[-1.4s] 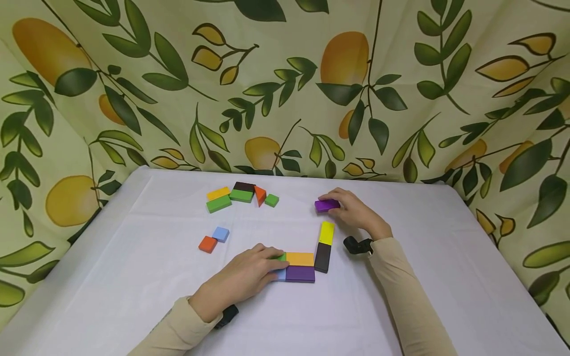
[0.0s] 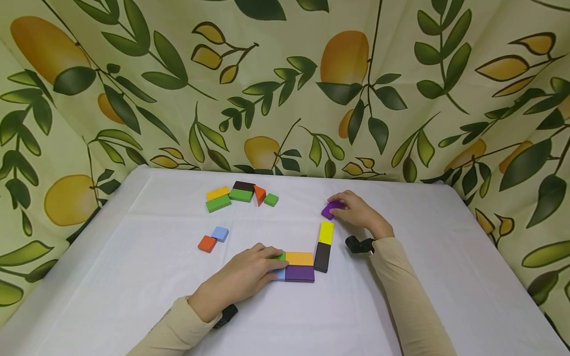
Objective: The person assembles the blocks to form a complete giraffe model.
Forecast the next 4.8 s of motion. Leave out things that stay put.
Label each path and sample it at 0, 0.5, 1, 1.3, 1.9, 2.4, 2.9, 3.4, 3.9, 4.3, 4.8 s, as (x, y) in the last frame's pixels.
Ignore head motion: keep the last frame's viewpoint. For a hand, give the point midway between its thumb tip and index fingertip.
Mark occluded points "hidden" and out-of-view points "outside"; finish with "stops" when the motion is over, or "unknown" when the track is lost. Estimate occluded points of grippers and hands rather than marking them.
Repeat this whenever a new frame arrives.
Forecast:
right hand: (333, 207) (333, 210) (332, 211) (331, 212) (330, 210) (324, 204) (307, 204) (285, 206) (266, 207) (251, 207) (245, 208)

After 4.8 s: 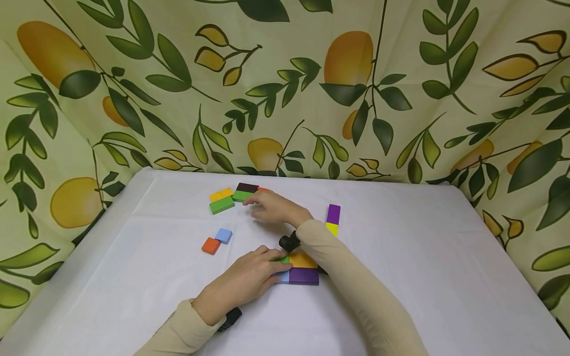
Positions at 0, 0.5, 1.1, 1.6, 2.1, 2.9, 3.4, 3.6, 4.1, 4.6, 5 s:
green rectangular block: (242, 197) (243, 197) (249, 205) (251, 207) (256, 213) (265, 214) (281, 205) (289, 202) (307, 193) (322, 190) (330, 191)
right hand: (248, 210) (249, 206) (254, 213) (255, 215) (260, 220) (266, 215) (281, 207) (289, 204) (309, 195) (324, 192) (334, 193)

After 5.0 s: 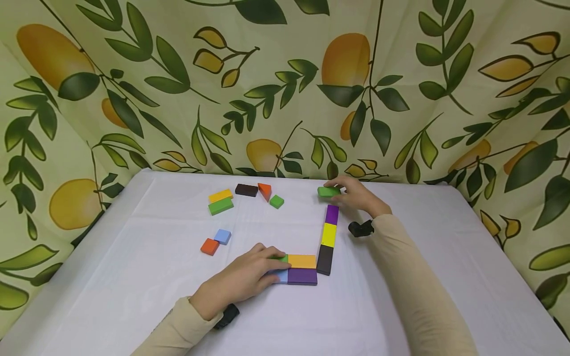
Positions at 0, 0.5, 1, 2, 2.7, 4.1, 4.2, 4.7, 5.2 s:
right hand: (332, 193) (342, 195) (337, 192) (337, 195) (336, 197) (304, 194) (300, 195) (278, 205) (273, 209)

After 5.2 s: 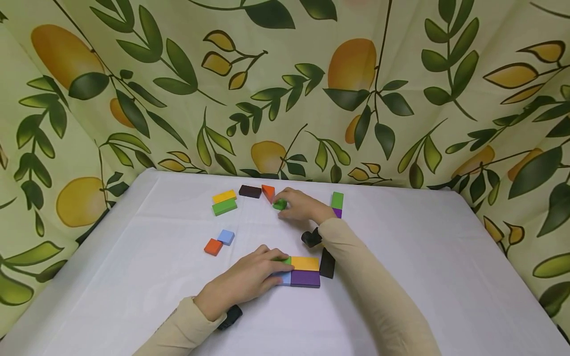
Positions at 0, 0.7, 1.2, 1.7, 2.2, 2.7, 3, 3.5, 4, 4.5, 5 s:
small green square block: (280, 205) (291, 204) (305, 196) (314, 190) (325, 188) (335, 191) stops
right hand: (277, 211) (289, 207) (303, 199) (312, 193) (323, 191) (333, 194) (336, 194) (338, 191) (340, 186) stops

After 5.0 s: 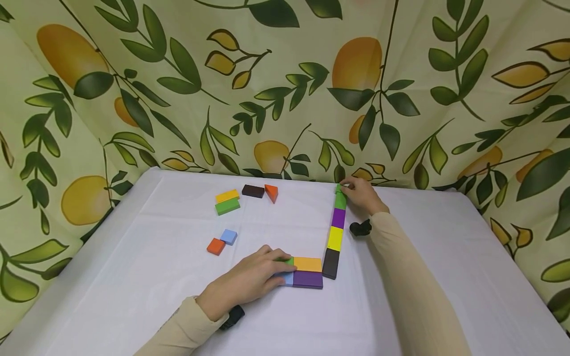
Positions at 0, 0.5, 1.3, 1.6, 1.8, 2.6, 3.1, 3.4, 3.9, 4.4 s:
red-orange triangular block: (272, 192) (272, 192) (272, 192) (272, 192) (272, 192) (272, 192) (272, 191) (276, 196) (283, 198) (296, 192)
right hand: (344, 186) (346, 187) (324, 183) (307, 184) (298, 186) (280, 191) (273, 194) (280, 196) (283, 198) (296, 191)

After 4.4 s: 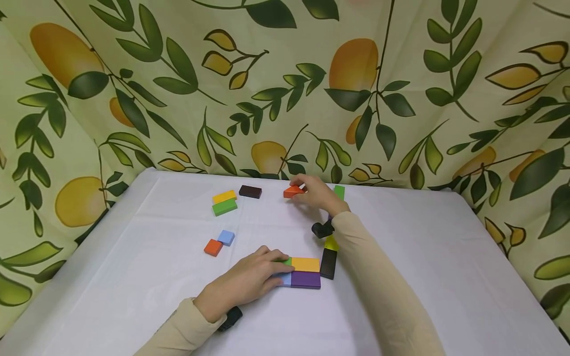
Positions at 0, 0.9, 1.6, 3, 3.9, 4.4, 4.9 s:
red-orange triangular block: (293, 192) (317, 186) (336, 186) (356, 190) stops
right hand: (294, 192) (318, 186) (338, 186) (358, 190) (357, 191) (357, 189) (353, 196)

